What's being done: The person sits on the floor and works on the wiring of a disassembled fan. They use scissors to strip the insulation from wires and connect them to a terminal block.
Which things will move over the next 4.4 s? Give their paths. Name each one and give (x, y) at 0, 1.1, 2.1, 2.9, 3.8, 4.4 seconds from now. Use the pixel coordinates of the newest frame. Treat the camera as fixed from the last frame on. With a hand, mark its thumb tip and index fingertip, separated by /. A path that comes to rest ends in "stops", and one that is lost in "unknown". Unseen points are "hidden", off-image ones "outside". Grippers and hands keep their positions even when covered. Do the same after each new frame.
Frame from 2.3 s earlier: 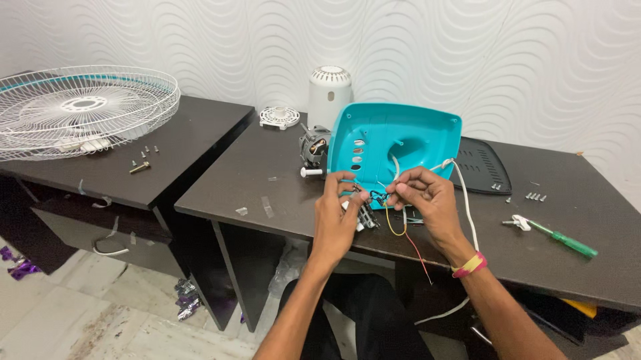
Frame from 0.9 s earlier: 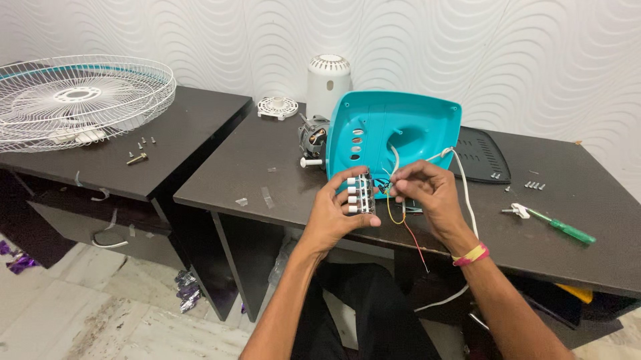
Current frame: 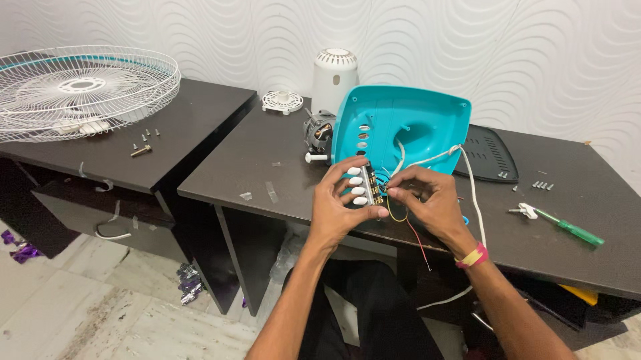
left hand: (388, 214)/(367, 163) (391, 200)/(359, 163) (395, 200)/(361, 163) (396, 204)/(364, 164) (398, 208)/(366, 165) (397, 211)/(368, 166)

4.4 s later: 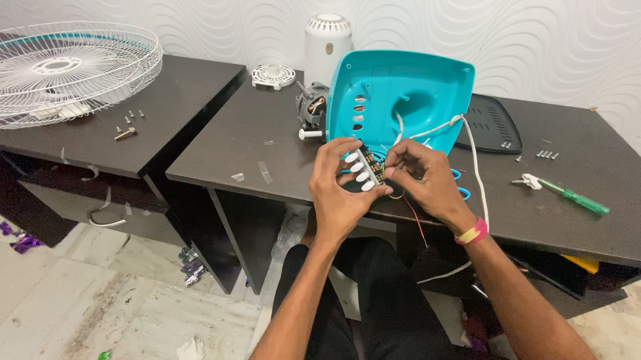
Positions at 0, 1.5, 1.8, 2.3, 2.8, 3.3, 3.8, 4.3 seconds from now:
four-button fan switch block: (365, 169) (358, 164) (357, 161) (357, 161) (365, 166) (365, 150) (363, 152) (366, 156)
left hand: (395, 190)/(363, 144) (386, 179)/(352, 139) (385, 178)/(352, 137) (385, 179)/(353, 138) (389, 184)/(364, 140) (385, 176)/(365, 124) (385, 176)/(365, 125) (383, 182)/(367, 130)

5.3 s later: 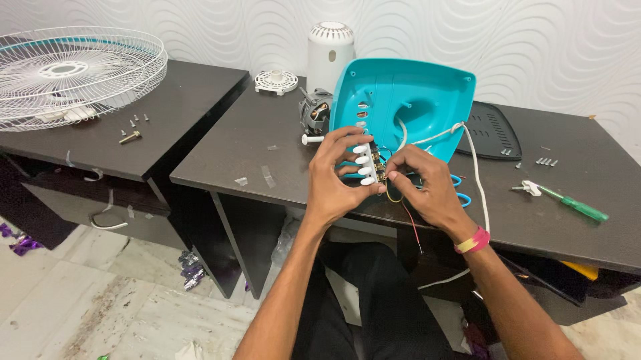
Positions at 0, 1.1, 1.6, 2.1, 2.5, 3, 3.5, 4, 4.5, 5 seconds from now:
four-button fan switch block: (370, 163) (372, 163) (370, 161) (368, 161) (379, 173) (379, 175) (382, 176) (381, 176) (376, 171) (374, 167)
bunch of thin colored fan wires: (391, 171) (390, 172) (392, 172) (395, 169) (398, 170) (401, 171) (403, 171) (403, 171) (409, 167) (400, 169)
left hand: (385, 189)/(372, 139) (386, 187)/(374, 138) (387, 185)/(372, 135) (384, 186)/(371, 135) (386, 201)/(387, 147) (387, 207)/(390, 154) (388, 206)/(392, 154) (386, 205)/(394, 155) (387, 202)/(385, 148) (386, 197)/(381, 142)
right hand: (390, 174)/(394, 171) (391, 172)/(392, 170) (397, 173)/(396, 160) (399, 172)/(403, 153) (398, 163)/(398, 154) (400, 163)/(401, 163) (406, 161)/(406, 163) (406, 163)/(405, 165) (416, 157)/(411, 160) (397, 173)/(398, 164)

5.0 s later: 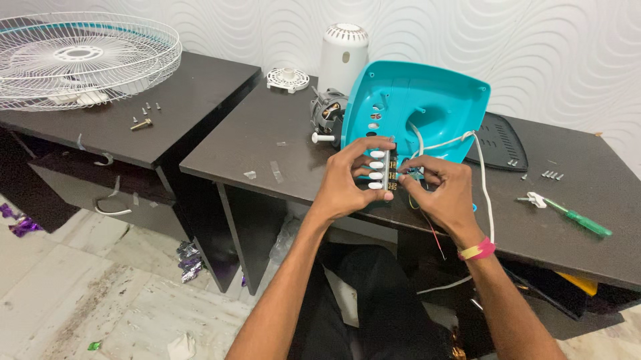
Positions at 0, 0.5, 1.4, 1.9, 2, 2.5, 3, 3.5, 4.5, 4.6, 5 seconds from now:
left hand: (392, 200)/(392, 146) (396, 203)/(404, 154) (396, 193)/(386, 137) (394, 194)/(386, 139) (394, 194)/(386, 140) (394, 196)/(387, 143) (394, 196)/(387, 141) (396, 199)/(391, 144) (395, 203)/(396, 147) stops
right hand: (405, 178)/(406, 168) (405, 169)/(410, 160) (415, 164)/(417, 158) (407, 168)/(411, 160) (407, 170)/(412, 157) (406, 169)/(413, 165) stops

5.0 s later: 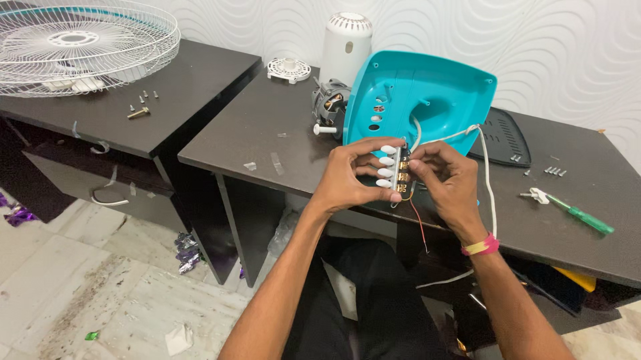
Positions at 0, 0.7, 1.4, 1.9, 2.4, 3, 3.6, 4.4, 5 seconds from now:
right hand: (413, 163)/(413, 158) (412, 161)/(422, 152) (407, 167)/(412, 159) (416, 161)/(415, 160) (415, 161)/(415, 162) (419, 164)/(419, 158) (409, 167)/(417, 154) (409, 168)/(407, 171) (410, 163)/(412, 159)

